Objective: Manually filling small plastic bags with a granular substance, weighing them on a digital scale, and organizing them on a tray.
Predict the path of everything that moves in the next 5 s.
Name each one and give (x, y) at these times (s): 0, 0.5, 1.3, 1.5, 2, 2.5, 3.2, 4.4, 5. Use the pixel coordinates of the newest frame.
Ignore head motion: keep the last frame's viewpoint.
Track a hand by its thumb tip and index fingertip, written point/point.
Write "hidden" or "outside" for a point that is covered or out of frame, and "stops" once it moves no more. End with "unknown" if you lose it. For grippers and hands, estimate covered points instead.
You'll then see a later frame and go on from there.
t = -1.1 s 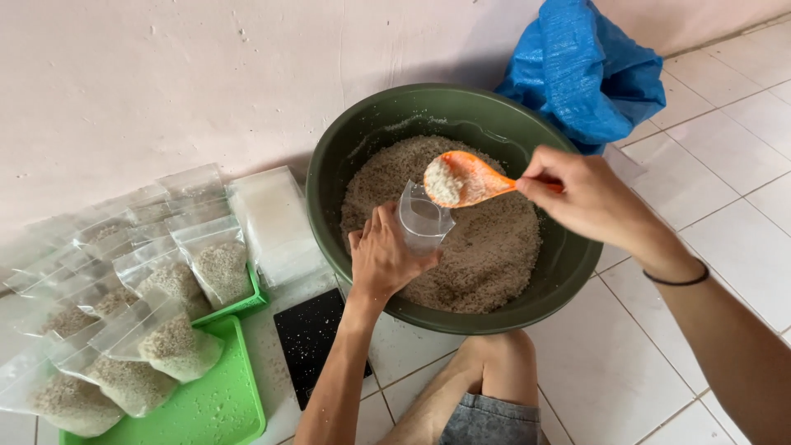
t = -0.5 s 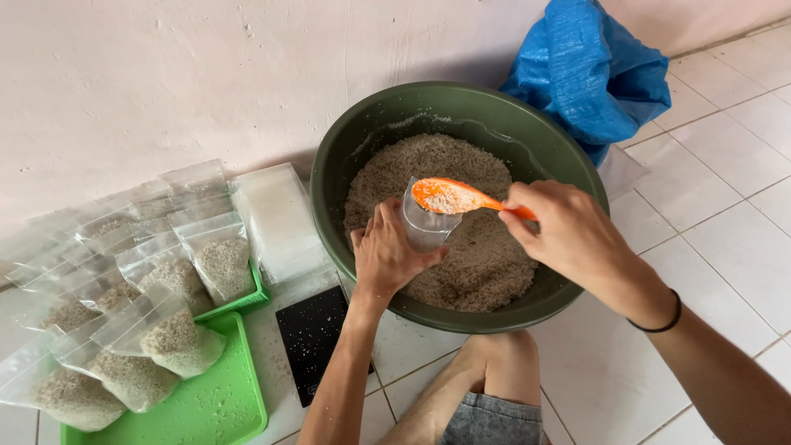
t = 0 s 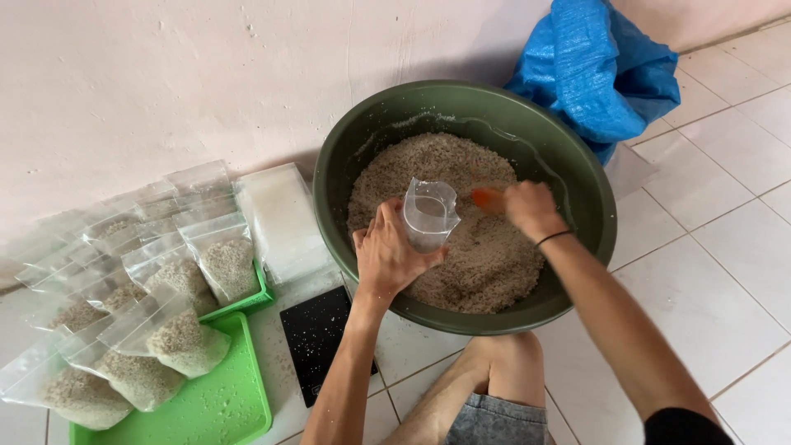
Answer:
orange plastic scoop: (497, 201) (485, 223) (477, 186) (476, 185) (472, 196) (467, 193) (474, 233) stops
clear plastic zip bag of granules: (428, 218) (430, 219) (430, 221) (432, 219) (433, 220) (432, 217) (430, 214) (429, 221) (342, 229)
left hand: (451, 251)/(402, 209) (453, 252)/(404, 209) (454, 254)/(404, 207) (455, 254)/(405, 207) (455, 252)/(405, 207) (455, 251)/(405, 206) (454, 252)/(404, 207) (361, 210)/(358, 193) (296, 223)/(281, 202)
right hand: (510, 210)/(513, 211) (504, 223)/(504, 232) (524, 197)/(512, 188) (513, 202)/(500, 190) (511, 212)/(496, 203) (511, 214)/(494, 202) (480, 216)/(470, 191) (452, 197)/(446, 206) (366, 194)/(373, 206)

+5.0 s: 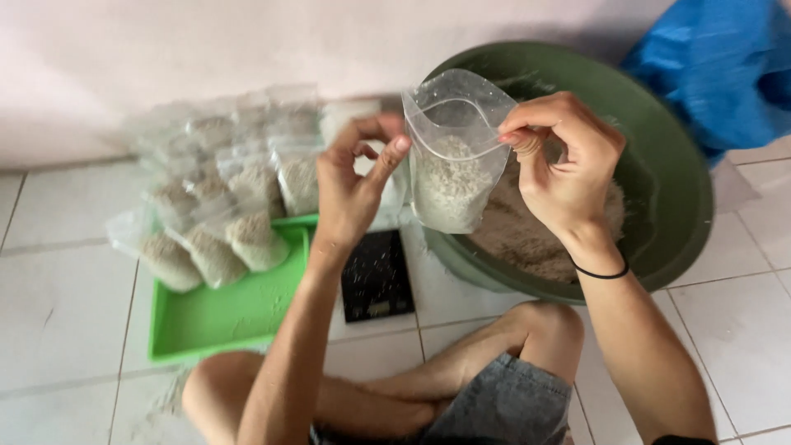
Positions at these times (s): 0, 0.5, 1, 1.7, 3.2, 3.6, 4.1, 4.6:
clear plastic zip bag of granules: (455, 157) (357, 258) (361, 250) (369, 258) (368, 257) (368, 229) (377, 220) (529, 151)
left hand: (410, 143)/(400, 119) (337, 251)/(332, 252) (343, 252)/(341, 254) (328, 273)/(335, 263) (375, 288)/(343, 253) (373, 267)/(343, 242) (406, 258)/(362, 212) (525, 206)/(501, 147)
right hand: (498, 121)/(498, 137) (382, 237)/(379, 246) (385, 239)/(381, 244) (412, 265)/(408, 257) (385, 275)/(386, 245) (369, 273)/(379, 249) (374, 290)/(392, 246) (588, 208)/(589, 211)

